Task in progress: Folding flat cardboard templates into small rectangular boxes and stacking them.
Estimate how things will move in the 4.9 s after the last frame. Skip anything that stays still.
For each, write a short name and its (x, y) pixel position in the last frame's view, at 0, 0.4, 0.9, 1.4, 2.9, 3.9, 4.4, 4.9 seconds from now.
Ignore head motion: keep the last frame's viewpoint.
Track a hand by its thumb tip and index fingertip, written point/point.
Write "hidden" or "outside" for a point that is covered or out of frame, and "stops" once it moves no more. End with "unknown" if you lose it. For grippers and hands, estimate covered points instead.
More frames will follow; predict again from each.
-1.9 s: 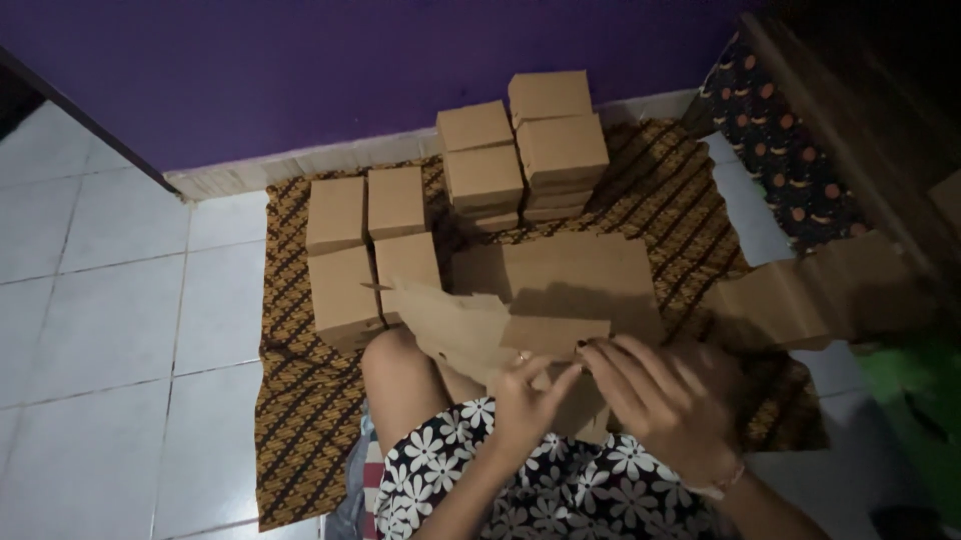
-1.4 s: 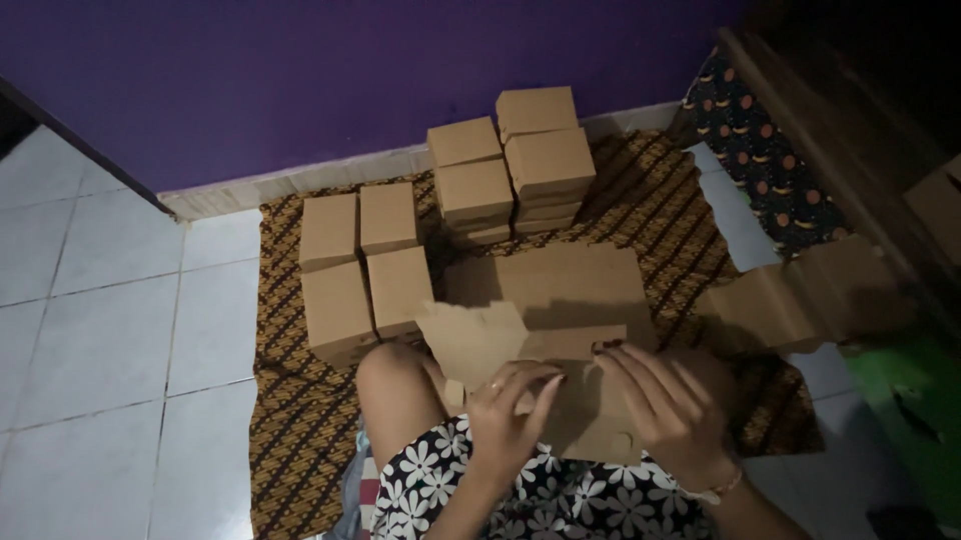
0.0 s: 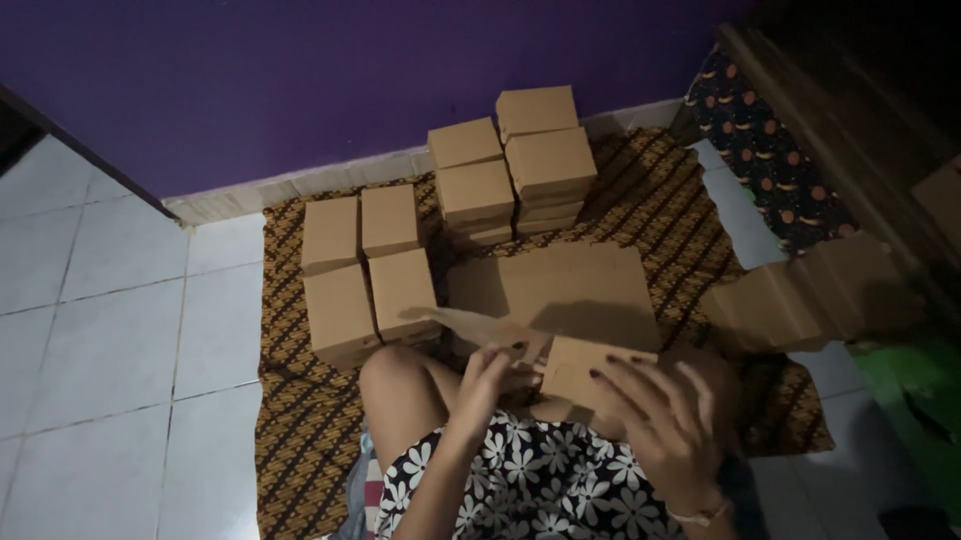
brown cardboard box template: (550, 364) (564, 328) (534, 309) (523, 297) (544, 332) (558, 327) (544, 343) (540, 344)
left hand: (508, 353)/(523, 355) (557, 336)/(562, 348) (550, 310)/(537, 316) (575, 323)/(571, 318) (540, 327)/(546, 329) (546, 337)/(535, 326) (535, 368)/(559, 345) (583, 354)/(567, 342)
right hand: (612, 399)/(598, 375) (599, 343)/(595, 333) (614, 314)/(617, 314) (584, 342)/(595, 298) (588, 372)/(578, 339) (604, 314)/(609, 318) (590, 320)/(598, 320) (591, 319)/(599, 321)

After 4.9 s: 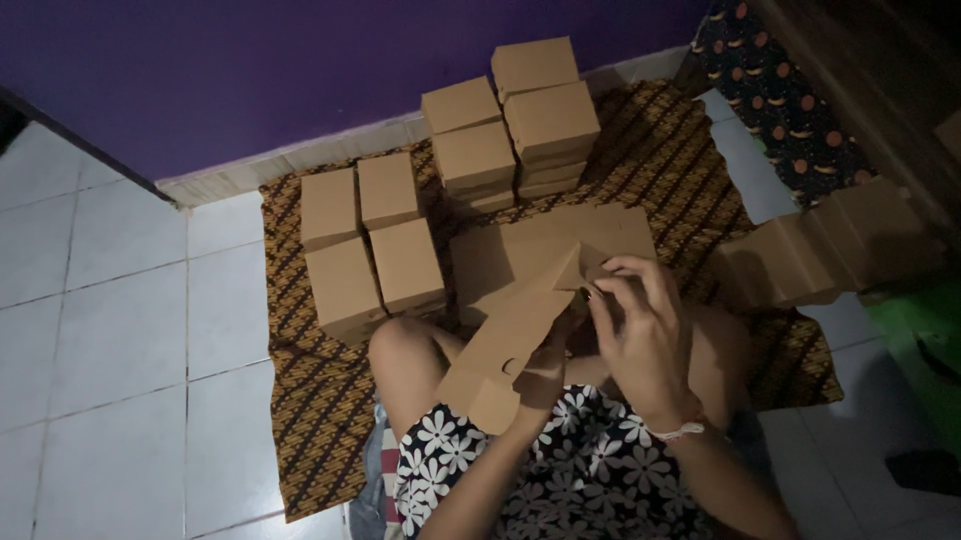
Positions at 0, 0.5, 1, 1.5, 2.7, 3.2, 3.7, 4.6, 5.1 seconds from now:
brown cardboard box template: (541, 315) (537, 311) (535, 312) (533, 316) (541, 305) (524, 313) (532, 294) (529, 283) (528, 303)
left hand: (585, 323)/(569, 311) (561, 323)/(543, 317) (569, 322)/(551, 318) (563, 327)/(550, 317) (462, 315)/(476, 308) (453, 324)/(467, 307) (528, 304)/(515, 296) (508, 289)/(517, 281) (530, 302)/(520, 279)
right hand: (590, 287)/(598, 288) (581, 294)/(587, 298) (582, 297)/(584, 301) (578, 299)/(580, 302) (582, 284)/(593, 232) (602, 284)/(628, 240) (585, 283)/(593, 282) (567, 317)/(560, 312) (557, 311)/(567, 297)

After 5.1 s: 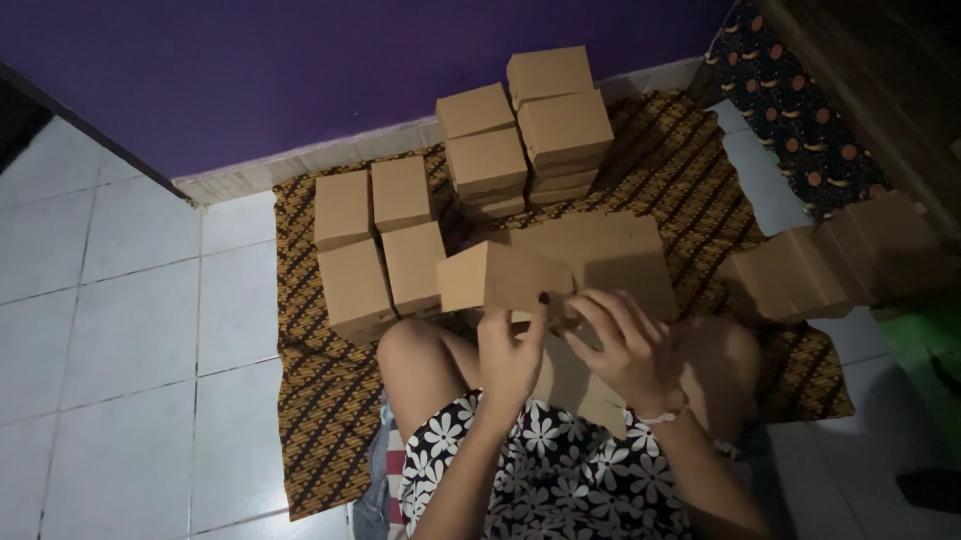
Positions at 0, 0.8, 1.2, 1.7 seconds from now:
left hand: (539, 307)/(530, 284) (576, 327)/(565, 312) (547, 315)/(552, 312) (551, 307)/(556, 308)
right hand: (567, 317)/(577, 303) (562, 295)/(564, 293) (563, 288)/(566, 289) (570, 296)/(569, 290)

